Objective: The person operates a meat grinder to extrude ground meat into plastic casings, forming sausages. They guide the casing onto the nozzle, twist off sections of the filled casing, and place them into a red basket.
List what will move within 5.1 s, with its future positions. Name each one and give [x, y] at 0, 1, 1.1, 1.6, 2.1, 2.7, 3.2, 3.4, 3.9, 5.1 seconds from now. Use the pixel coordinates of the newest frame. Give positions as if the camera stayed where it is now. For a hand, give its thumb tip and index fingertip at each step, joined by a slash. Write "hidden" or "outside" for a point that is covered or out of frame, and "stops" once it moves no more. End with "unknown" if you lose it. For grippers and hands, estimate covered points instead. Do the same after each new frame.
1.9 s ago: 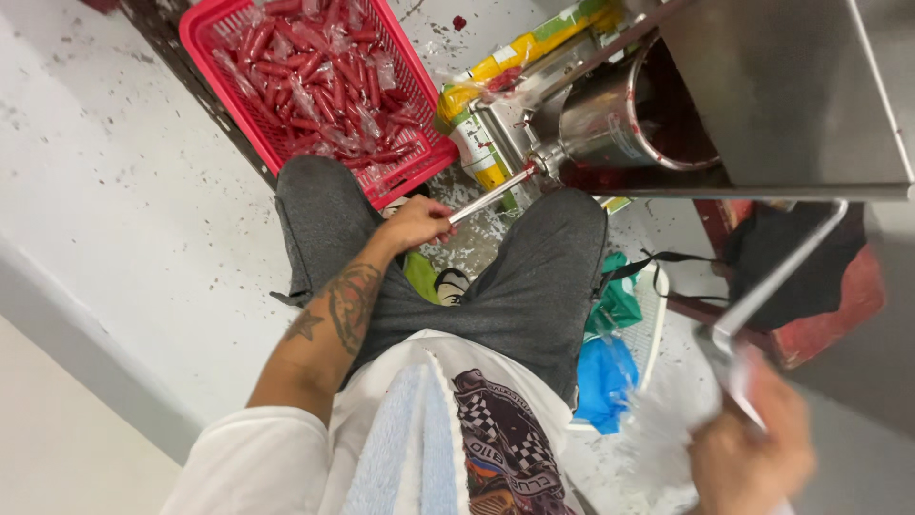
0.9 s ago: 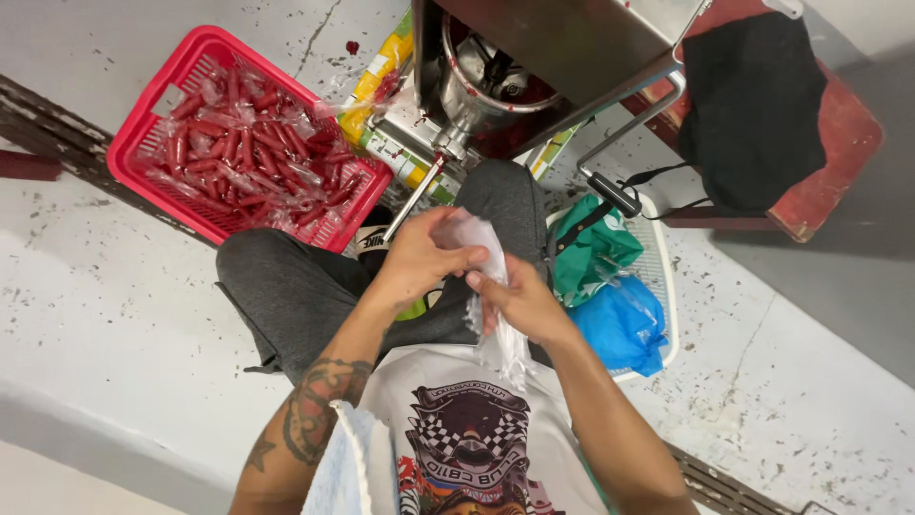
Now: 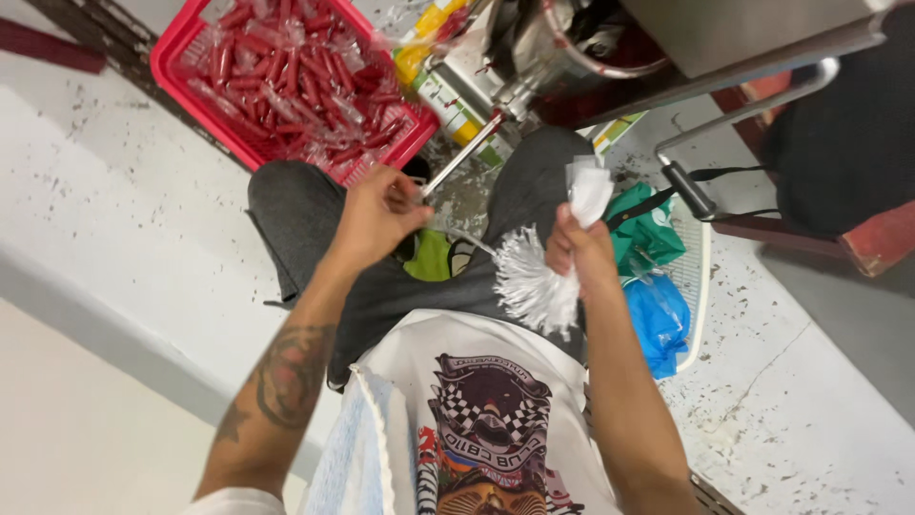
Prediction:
bundle of clear plastic casings: [558, 257] [565, 254] [599, 251] [579, 260] [573, 260] [570, 259] [558, 258] [550, 258] [538, 258] hidden
single clear plastic sausage casing: [446, 229] [417, 214] [421, 214] [414, 210] [417, 205] [417, 208] [421, 204] [426, 210] [426, 213] [446, 183]
left hand: [433, 214]/[411, 196] [432, 195]/[433, 194] [434, 193]/[437, 193] [423, 211]/[421, 193] [426, 204]/[427, 191] [429, 188]/[427, 185] [432, 187]/[430, 188] [438, 180]/[441, 194] [437, 187]/[434, 189] [468, 174]/[463, 177]
right hand: [562, 200]/[565, 237] [575, 209]/[570, 211] [615, 208]/[609, 216] [586, 215]/[579, 212] [578, 217]/[572, 214] [573, 218]/[567, 215] [561, 216]/[556, 215] [551, 217]/[546, 216] [533, 218]/[534, 218] unknown

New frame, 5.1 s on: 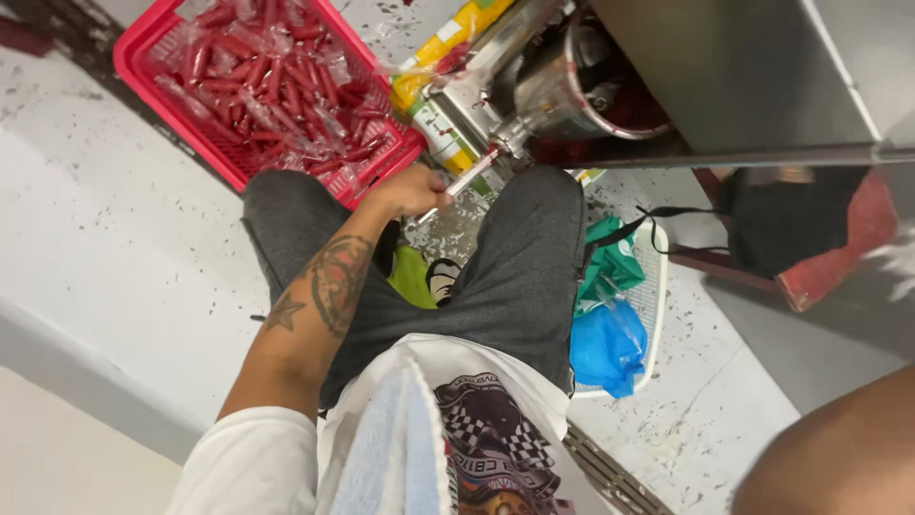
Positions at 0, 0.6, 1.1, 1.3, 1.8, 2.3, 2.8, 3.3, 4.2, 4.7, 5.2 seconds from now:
bundle of clear plastic casings: hidden hidden [870, 392] [669, 388] [515, 310] [514, 292] [490, 295] [485, 295] [532, 288] [640, 287] [640, 296]
metal crank with black grip: hidden hidden [852, 183] [749, 249] [717, 209] [717, 209] [717, 209] [717, 209] [717, 209] [725, 207] hidden
single clear plastic sausage casing: [436, 205] [407, 228] [400, 235] [400, 234] hidden hidden hidden hidden hidden hidden hidden
single clear plastic sausage casing: hidden hidden hidden hidden hidden [499, 237] [466, 238] [468, 249] [403, 222] [468, 171] [436, 197]
left hand: [459, 198]/[452, 199] [433, 211]/[432, 212] [426, 224]/[427, 222] [421, 226]/[431, 214] [494, 247]/[481, 218] [503, 223]/[507, 219] [455, 204]/[453, 210] [471, 230]/[465, 227] [403, 222]/[403, 212] [491, 140]/[476, 160] [457, 192]/[460, 193]

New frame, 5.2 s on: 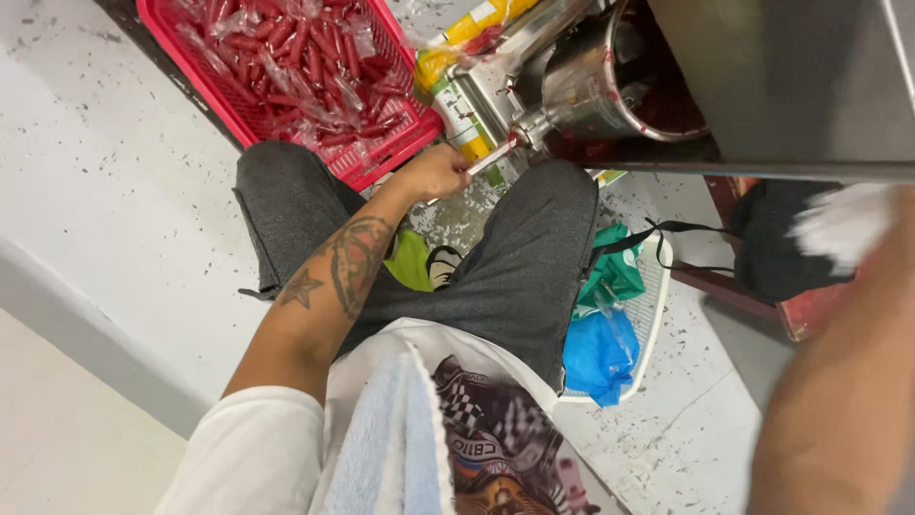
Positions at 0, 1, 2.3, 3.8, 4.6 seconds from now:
bundle of clear plastic casings: [647, 308] [645, 326] [531, 288] [802, 252] [636, 375]
single clear plastic sausage casing: [449, 183] [411, 217] hidden hidden hidden
single clear plastic sausage casing: hidden hidden [455, 247] [447, 197] [409, 216]
left hand: [471, 181]/[473, 182] [433, 210]/[439, 206] [458, 200]/[431, 195] [462, 197]/[457, 204] [437, 199]/[440, 208]

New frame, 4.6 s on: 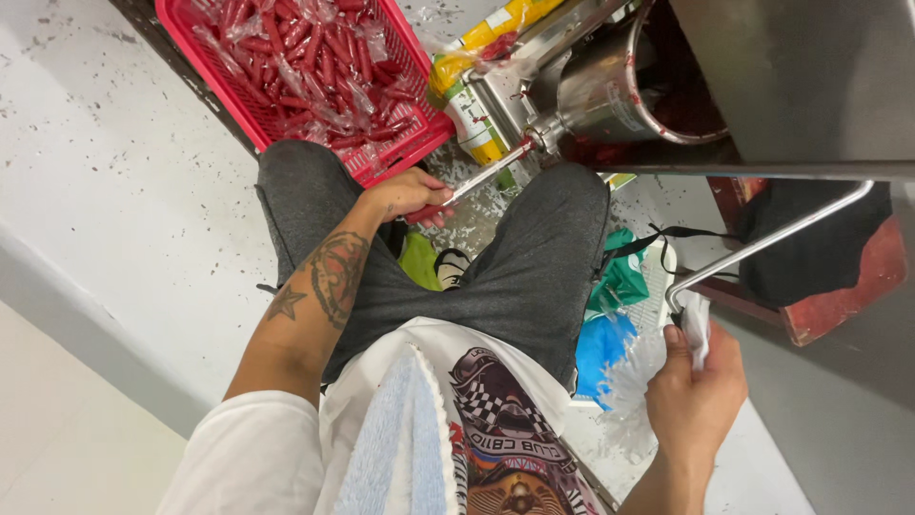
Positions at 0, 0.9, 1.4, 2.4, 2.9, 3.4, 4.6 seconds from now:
bundle of clear plastic casings: [655, 365] [539, 301] [535, 286] [510, 278] [536, 278] [532, 282] [522, 288]
metal crank with black grip: [772, 237] [775, 175] stops
left hand: [453, 195]/[455, 204] [422, 153]/[399, 134] [531, 224]/[531, 208] [482, 197]/[497, 189] [356, 154]/[340, 126] [390, 268]/[378, 241] [517, 203]/[510, 201]
right hand: [678, 332]/[695, 315] [546, 249]/[546, 261] [536, 243]/[537, 253] [505, 243]/[516, 239] [536, 244]/[546, 246] [531, 247]/[540, 249] [511, 258]/[527, 247]

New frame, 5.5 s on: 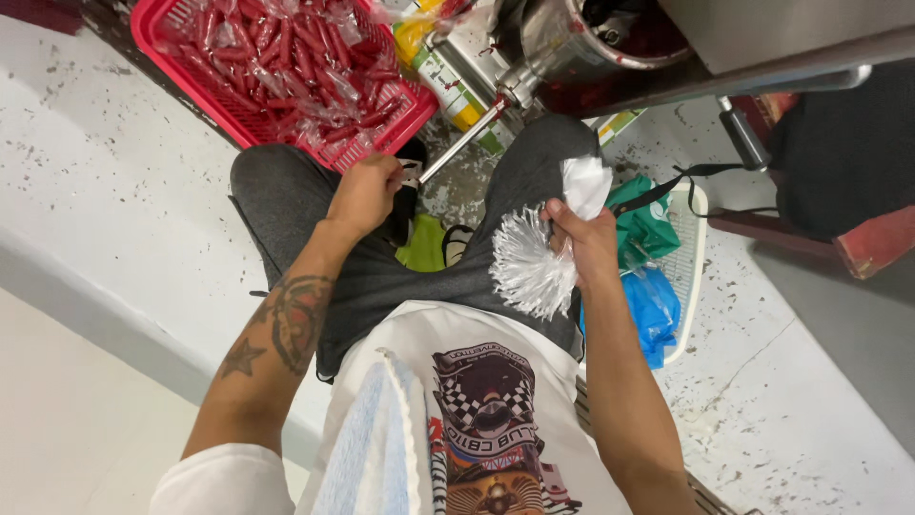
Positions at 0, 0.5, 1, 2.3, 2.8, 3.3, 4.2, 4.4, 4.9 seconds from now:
bundle of clear plastic casings: [550, 243] [549, 245] [551, 246] [624, 275] outside outside [519, 267] [522, 258] [510, 260]
metal crank with black grip: [779, 89] [779, 89] [779, 89] [743, 160] outside outside [768, 103] stops
single clear plastic sausage casing: [400, 177] [408, 179] [397, 188] [465, 152] [422, 189] [405, 199] hidden hidden hidden
left hand: [398, 184]/[396, 179] [396, 193]/[409, 184] [396, 198]/[397, 183] [487, 154]/[471, 160] [443, 166]/[448, 178] [427, 180]/[435, 186] [523, 196]/[517, 193] [509, 202]/[508, 171] [495, 175]/[481, 187]
right hand: [548, 203]/[558, 206] [549, 204]/[559, 209] [550, 205]/[557, 208] [647, 256]/[660, 239] outside outside [499, 231]/[519, 216] [522, 217]/[533, 233] [504, 213]/[511, 225]

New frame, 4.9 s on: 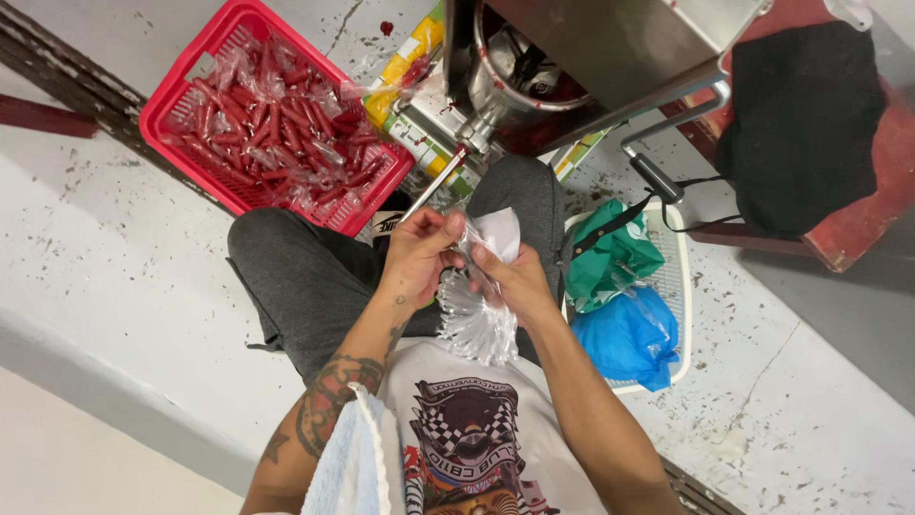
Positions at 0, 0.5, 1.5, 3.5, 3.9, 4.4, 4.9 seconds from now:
bundle of clear plastic casings: [480, 290] [480, 288] [511, 275] [633, 357] [490, 319] [482, 296] [476, 293]
metal crank with black grip: [672, 122] [672, 122] [672, 122] [689, 209] [654, 154] stops
single clear plastic sausage casing: [466, 243] [464, 239] [400, 235] [393, 251] hidden hidden hidden
left hand: [458, 216]/[448, 227] [446, 220]/[453, 216] [402, 236]/[402, 236] [409, 241]/[422, 239] [447, 253]/[435, 223] [431, 209]/[423, 189] [462, 232]/[463, 225]
right hand: [469, 248]/[478, 258] [470, 244]/[485, 257] [521, 227]/[529, 252] [676, 342]/[685, 292] [484, 268]/[490, 281] [482, 245]/[490, 266] [461, 252]/[477, 260]

